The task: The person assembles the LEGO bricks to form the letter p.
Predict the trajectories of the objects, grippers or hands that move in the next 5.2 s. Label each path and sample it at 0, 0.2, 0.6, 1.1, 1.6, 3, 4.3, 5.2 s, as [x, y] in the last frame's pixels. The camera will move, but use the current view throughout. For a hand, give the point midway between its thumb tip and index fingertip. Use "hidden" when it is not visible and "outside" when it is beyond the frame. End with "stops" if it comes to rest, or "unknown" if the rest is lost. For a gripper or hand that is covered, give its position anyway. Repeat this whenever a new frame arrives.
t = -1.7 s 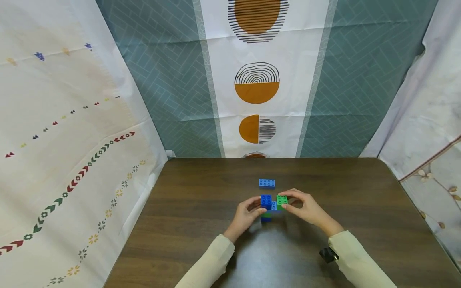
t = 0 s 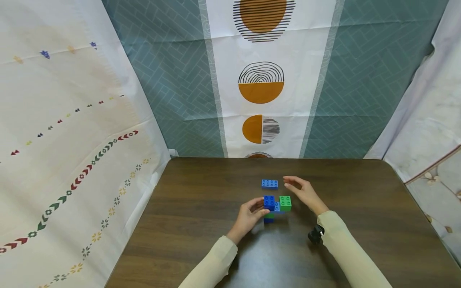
light blue 2x4 LEGO brick: [269, 184] [269, 184] [269, 184] [270, 183] [270, 183] [275, 178] [276, 183] [275, 195]
right hand: [283, 182] [280, 181] [275, 182] [274, 183] [274, 184] [279, 179] [280, 184] [280, 195]

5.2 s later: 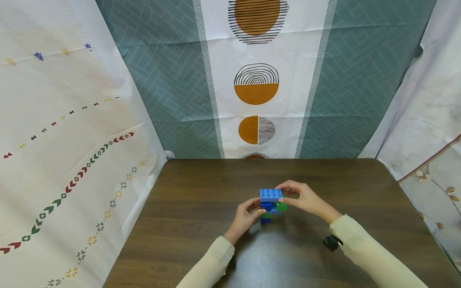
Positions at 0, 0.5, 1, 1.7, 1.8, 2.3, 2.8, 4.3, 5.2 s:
right hand: [276, 195] [276, 198] [275, 198] [274, 198] [273, 198] [271, 198] [270, 199] [285, 202] [283, 196]

